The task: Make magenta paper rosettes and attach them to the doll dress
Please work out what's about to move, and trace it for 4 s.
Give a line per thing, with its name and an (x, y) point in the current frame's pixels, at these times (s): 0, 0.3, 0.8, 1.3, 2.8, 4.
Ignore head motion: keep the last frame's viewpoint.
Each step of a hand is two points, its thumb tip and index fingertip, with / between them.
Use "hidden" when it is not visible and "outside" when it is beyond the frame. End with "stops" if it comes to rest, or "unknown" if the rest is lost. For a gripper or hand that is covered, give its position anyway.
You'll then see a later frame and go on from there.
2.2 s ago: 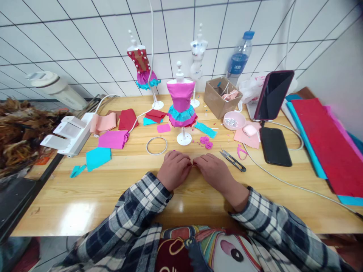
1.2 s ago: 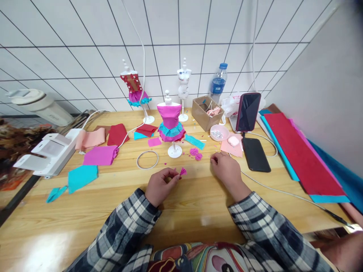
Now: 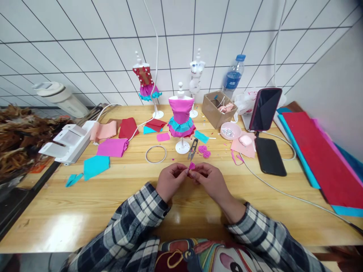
small magenta paper rosette: (192, 166) (194, 167) (192, 166) (194, 169) (194, 175) hidden
left hand: (190, 170)/(188, 172) (191, 173)/(192, 173) (189, 171)/(189, 172) (190, 173)/(191, 174) (187, 174)/(189, 174) (186, 178)/(187, 179)
right hand: (190, 174)/(194, 169) (191, 172)/(197, 167) (192, 173)/(195, 169) (190, 173)/(192, 172) (197, 178)/(193, 171) (193, 177)/(192, 177)

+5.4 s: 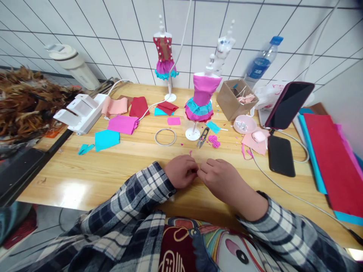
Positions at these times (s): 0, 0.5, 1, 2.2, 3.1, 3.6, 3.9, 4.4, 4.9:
small magenta paper rosette: hidden (201, 165) (199, 170) (203, 164) (201, 161) (200, 165) (200, 164) (194, 159) (191, 160)
left hand: (195, 175)/(197, 176) (196, 167)/(196, 168) (200, 173)/(199, 172) (201, 167)/(200, 166) (197, 163)/(198, 162) (198, 167)/(201, 161) (197, 167)/(198, 165) (192, 161)/(194, 162) (189, 160)/(190, 162)
right hand: (204, 176)/(203, 179) (199, 168)/(198, 163) (204, 171)/(198, 171) (202, 167)/(202, 166) (200, 165)/(199, 162) (200, 165)/(200, 165) (199, 165)/(200, 165) (206, 144)/(198, 141) (203, 137)/(200, 136)

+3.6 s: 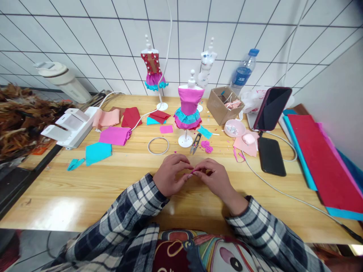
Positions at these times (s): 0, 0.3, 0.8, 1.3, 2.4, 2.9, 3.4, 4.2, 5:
black thread snips: (196, 144) (196, 144) (194, 143) (192, 145) (195, 164) (197, 165) (198, 164) (204, 165) (210, 156)
small magenta paper rosette: (194, 172) (194, 172) (187, 167) (184, 167) (186, 157) (189, 162) (189, 162) (198, 181) (191, 163)
left hand: (191, 175)/(194, 168) (190, 175)/(191, 173) (185, 169)/(187, 170) (183, 168)/(184, 169) (189, 159)/(185, 162) (188, 164)/(188, 166) (189, 164)/(188, 167) (195, 178)/(199, 179) (191, 164)/(192, 165)
right hand: (194, 172)/(194, 172) (193, 172)/(194, 172) (199, 150)/(191, 148) (196, 144)/(193, 143) (194, 168)/(193, 171) (194, 168)/(193, 171) (194, 167)/(191, 169) (196, 173)/(194, 176) (202, 156)/(197, 162)

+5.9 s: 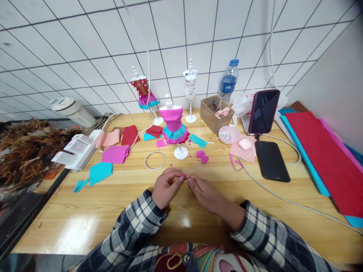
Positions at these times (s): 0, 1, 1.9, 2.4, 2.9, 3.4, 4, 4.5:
black thread snips: (189, 178) (198, 174) (203, 175) stops
small magenta paper rosette: (184, 176) (186, 178) (184, 179) (183, 179) (183, 177) (177, 170) (181, 177) (185, 177)
left hand: (184, 177)/(185, 178) (187, 179)/(188, 176) (185, 180)/(183, 174) (185, 181)/(182, 170) (185, 181)/(180, 168) (179, 175)/(176, 167) (182, 179)/(180, 171) (184, 178)/(184, 175)
right hand: (188, 180)/(191, 189) (194, 175)/(195, 177) (175, 187)/(170, 185) (187, 180)/(185, 179) (187, 182)/(186, 183) (195, 173)/(195, 177) (187, 181)/(184, 180) (186, 180)/(184, 181)

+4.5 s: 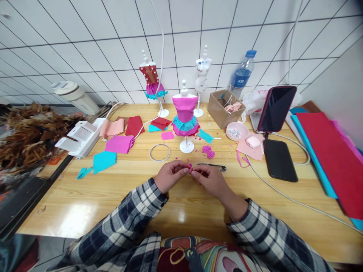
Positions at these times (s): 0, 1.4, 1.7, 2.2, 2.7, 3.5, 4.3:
left hand: (190, 171)/(189, 168) (190, 178)/(189, 178) (189, 176)/(188, 176) (189, 175)/(187, 176) (190, 172)/(188, 173) (191, 171)/(190, 171) (193, 171)/(193, 171)
right hand: (192, 173)/(189, 174) (194, 173)/(193, 173) (194, 174)/(193, 175) (193, 172)/(193, 173) (193, 174)/(192, 175) (195, 170)/(195, 173) (197, 166)/(197, 169)

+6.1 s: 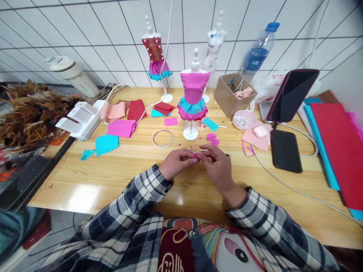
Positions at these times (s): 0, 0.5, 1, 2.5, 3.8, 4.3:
black thread snips: (228, 156) (228, 156) (228, 156) (210, 157) (201, 170) (202, 171)
small magenta paper rosette: (196, 157) (194, 161) (194, 163) (188, 167) stops
left hand: (200, 161)/(200, 161) (194, 164)/(192, 163) (193, 165)/(192, 165) (190, 169)/(189, 169) stops
right hand: (199, 154)/(200, 148) (199, 158)/(198, 151) (196, 164)/(194, 153) (207, 160)/(205, 159) (197, 165)/(205, 176) (200, 164)/(208, 172)

